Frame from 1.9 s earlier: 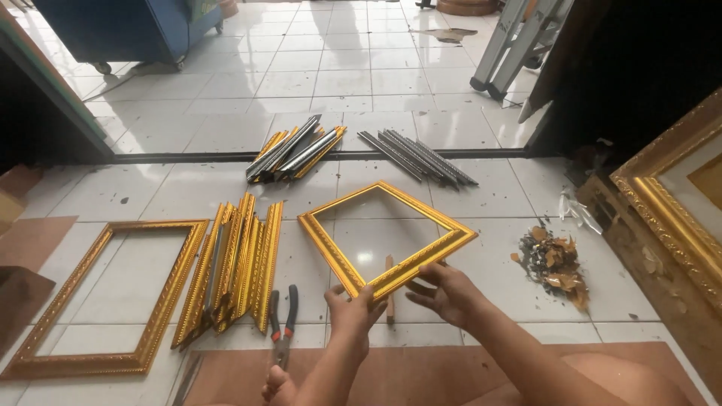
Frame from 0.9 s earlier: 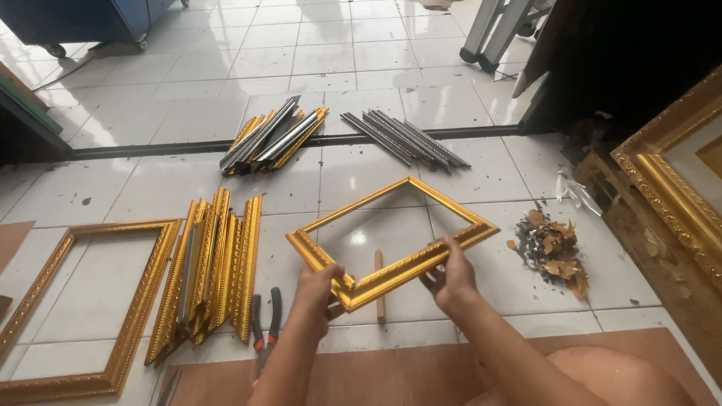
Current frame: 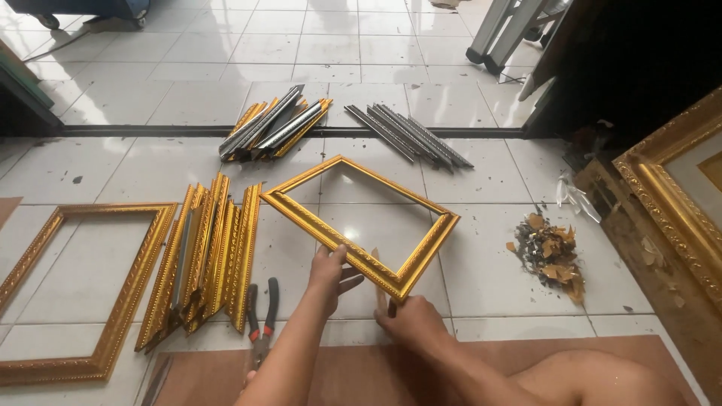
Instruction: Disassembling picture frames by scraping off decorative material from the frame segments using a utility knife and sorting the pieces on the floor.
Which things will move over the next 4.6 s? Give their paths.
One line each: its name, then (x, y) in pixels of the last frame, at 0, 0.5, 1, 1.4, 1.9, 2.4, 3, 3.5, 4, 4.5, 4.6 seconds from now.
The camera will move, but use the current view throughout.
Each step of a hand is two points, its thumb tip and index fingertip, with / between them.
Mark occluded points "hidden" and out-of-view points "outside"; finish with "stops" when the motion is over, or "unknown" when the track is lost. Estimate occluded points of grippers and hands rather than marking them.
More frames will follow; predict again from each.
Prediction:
small gold picture frame: (361, 226) (360, 228) (360, 229) (361, 230) (362, 227) (363, 230) (362, 224) (371, 214) (373, 192) (377, 219) (381, 216)
small wooden block: (380, 288) (389, 276) (386, 278) (386, 284) stops
left hand: (342, 246)/(348, 243) (333, 256)/(337, 251) (335, 261)/(338, 256) (346, 261)/(333, 264) (384, 254)/(367, 282) (380, 259)/(368, 286) (365, 263)/(345, 268) (361, 275)/(368, 268) (358, 252)/(361, 262) (331, 272)/(314, 286) (326, 272)/(305, 284)
right hand: (377, 305)/(389, 324) (383, 319)/(389, 318) (381, 322)/(393, 324) (381, 254)/(392, 257) (392, 266)/(409, 281) (393, 270)/(409, 281) (415, 256)/(410, 254) (412, 267)/(400, 266) (431, 242)/(420, 258) (453, 242)/(448, 259) (461, 232)/(459, 245)

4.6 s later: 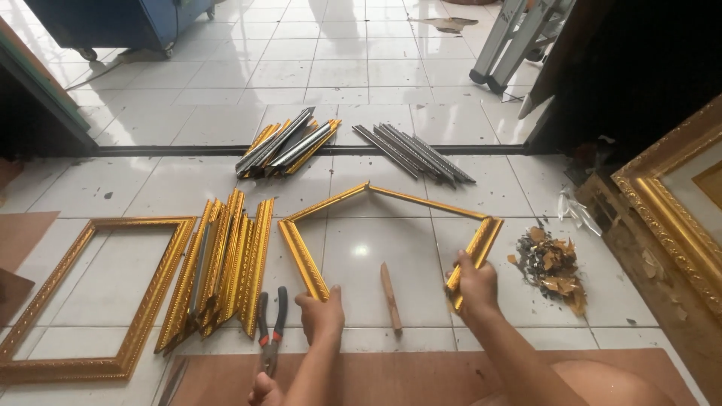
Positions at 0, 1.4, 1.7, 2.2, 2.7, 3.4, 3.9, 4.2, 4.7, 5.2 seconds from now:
small gold picture frame: (386, 233) (296, 229) stops
short gold frame segment: hidden (358, 300) (360, 282) (322, 272) (361, 267) (337, 282) (355, 277) stops
long gold frame segment: hidden (397, 244) (395, 258) (442, 241) (403, 263) stops
long strip of brown tape: hidden hidden hidden hidden (361, 267) (496, 221) (545, 244) (597, 196) (583, 304) (596, 192)
left hand: (333, 287)/(314, 298) (378, 276)/(352, 302) (372, 279)/(354, 276) (338, 270)/(315, 259) (349, 260)/(362, 263) (330, 272)/(331, 271) (348, 265)/(361, 267) (352, 263)/(358, 260) (351, 264)/(358, 263) (347, 263)/(353, 264)
right hand: (461, 249)/(459, 261) (405, 271)/(414, 284) (397, 283)/(403, 297) (422, 274)/(415, 270) (384, 285)/(401, 263) (554, 221)/(553, 227) (584, 212)/(595, 202) (642, 174)/(644, 174) (607, 250)/(593, 246) (625, 188)/(612, 203)

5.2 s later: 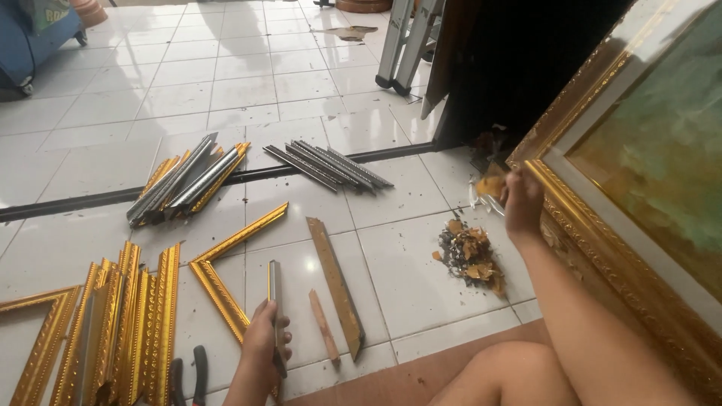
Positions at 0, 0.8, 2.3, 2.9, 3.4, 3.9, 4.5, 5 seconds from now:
short gold frame segment: (276, 316) (284, 324) (293, 316) stops
long strip of brown tape: (492, 184) (483, 236) (481, 240) (480, 251) (480, 251) (484, 253) (468, 250) (468, 250)
left hand: (268, 302)/(277, 300) (282, 314)/(276, 312) (482, 226)/(475, 222) (482, 235)/(466, 229) (474, 250)/(475, 244) (469, 239)/(470, 238) (257, 331)/(259, 341) (306, 344)/(300, 344)
right hand: (514, 176)/(506, 191) (507, 209)/(490, 202) (493, 226)/(491, 226) (490, 235)/(488, 232) (485, 242)/(506, 234) (499, 237)/(496, 225) (334, 329)/(319, 319) (340, 337)/(364, 313)

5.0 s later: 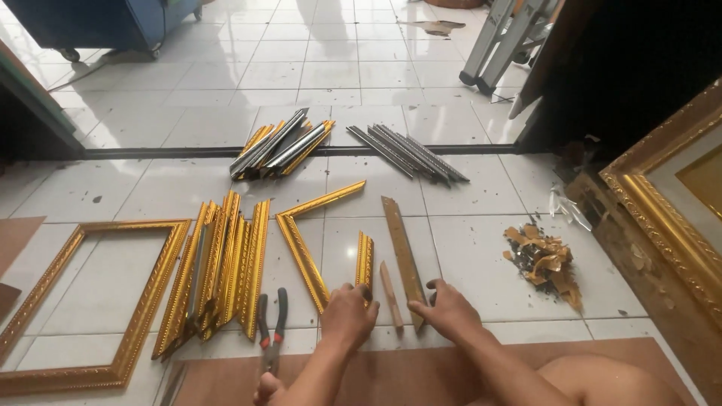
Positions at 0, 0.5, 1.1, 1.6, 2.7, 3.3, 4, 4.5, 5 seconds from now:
long gold frame segment: (403, 262) (351, 231) (330, 294) (346, 239) (221, 256) (309, 268) (320, 263) (334, 277) (344, 277)
pliers with black and red handles: (271, 332) (271, 332) (271, 332) (271, 332) hidden (417, 295) (406, 307) stops
short strip of brown tape: hidden hidden hidden hidden hidden hidden hidden (446, 227) (570, 209)
left hand: (377, 301)/(369, 300) (359, 284)/(391, 248) (355, 291)/(368, 279) (363, 263)/(332, 267) (224, 237)/(231, 243) (309, 248)/(313, 250) (317, 247)/(337, 249) (342, 257)/(348, 268) (346, 254)/(362, 267)
right hand: (407, 302)/(430, 287) (394, 278)/(389, 270) (429, 263)/(426, 256) (447, 242)/(426, 242) (271, 340)/(262, 330) (422, 311)/(431, 306) (364, 306)/(367, 315) (470, 227)/(465, 233) (599, 213)/(594, 211)

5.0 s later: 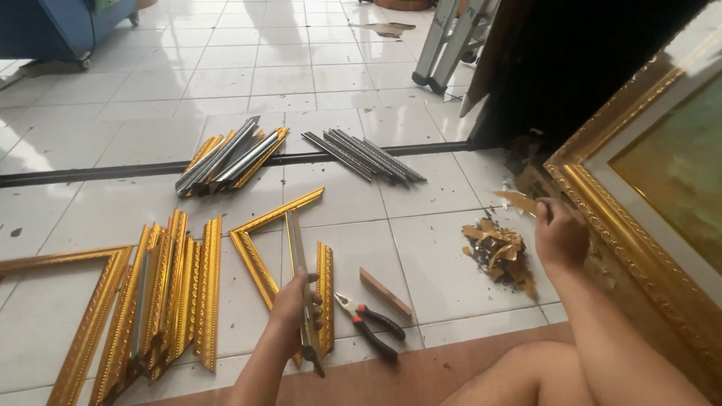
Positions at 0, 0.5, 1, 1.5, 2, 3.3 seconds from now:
long gold frame segment: (303, 291) (303, 290) (303, 271) (294, 266) (292, 256) (291, 267)
short strip of brown tape: (518, 202) (498, 253) hidden hidden hidden hidden
left hand: (302, 267)/(321, 278) (301, 267)/(321, 278) (291, 254)/(317, 259) (272, 257)/(302, 248) (292, 264)/(306, 247) (283, 261)/(307, 260)
right hand: (544, 203)/(539, 202) (481, 256)/(497, 238) (399, 257)/(405, 281) (353, 319)/(363, 321) (324, 311)/(324, 319) (374, 266)/(391, 276)

